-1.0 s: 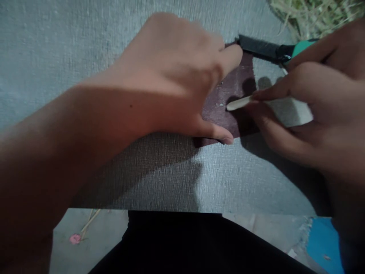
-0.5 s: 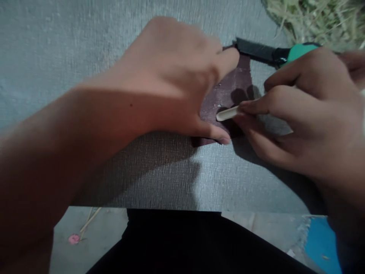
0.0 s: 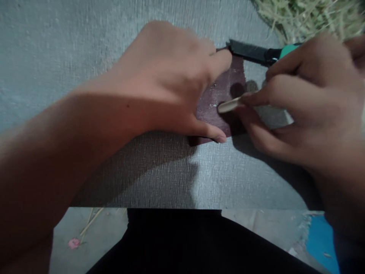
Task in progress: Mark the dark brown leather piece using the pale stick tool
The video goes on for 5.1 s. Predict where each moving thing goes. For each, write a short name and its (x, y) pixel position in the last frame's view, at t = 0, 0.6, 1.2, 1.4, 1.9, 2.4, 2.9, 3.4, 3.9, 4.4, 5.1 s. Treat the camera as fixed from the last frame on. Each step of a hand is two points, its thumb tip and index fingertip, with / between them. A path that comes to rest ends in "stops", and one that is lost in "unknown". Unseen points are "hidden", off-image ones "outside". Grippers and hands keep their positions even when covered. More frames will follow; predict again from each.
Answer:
pale flat wooden stick: (232, 105) (233, 101) (229, 104) (244, 86) (233, 104) (224, 113) (224, 119) (225, 115) (222, 118) (225, 115) (233, 108)
left hand: (225, 135)/(211, 78) (228, 137)/(209, 78) (227, 135)/(207, 83) (227, 135)/(210, 83) (227, 136)/(211, 84) (223, 133)/(206, 83) (223, 135)/(204, 84) (223, 138)/(202, 82) stops
right hand: (237, 120)/(253, 105) (245, 107)/(260, 97) (250, 107)/(245, 92) (254, 103)/(253, 89) (248, 102)/(248, 93) (244, 116)/(242, 103) (236, 125)/(242, 113) (238, 122)/(242, 115) (236, 126)/(239, 118) (235, 127)/(240, 120) (241, 119)/(254, 115)

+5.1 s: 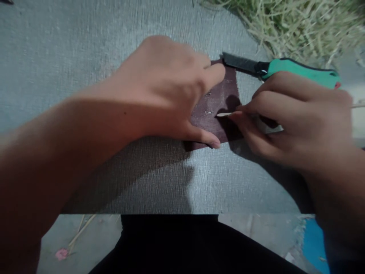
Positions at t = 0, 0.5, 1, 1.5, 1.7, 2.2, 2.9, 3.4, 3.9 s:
pale flat wooden stick: (226, 114) (219, 125) (220, 119) (218, 120) (219, 120) (219, 118) (219, 133) (219, 146) (219, 140)
left hand: (217, 141)/(198, 88) (218, 142)/(198, 88) (220, 144)/(197, 88) (218, 137)/(201, 87) (220, 133)/(203, 83) (221, 133)/(200, 77) (214, 150)/(204, 87) (223, 143)/(199, 82) (234, 130)/(198, 83)
right hand: (234, 125)/(246, 122) (227, 134)/(234, 122) (228, 132)/(234, 117) (228, 129)/(234, 118) (227, 131)/(232, 117) (228, 130)/(232, 118) (224, 142)/(228, 134) (227, 137)/(234, 135) (231, 131)/(236, 132)

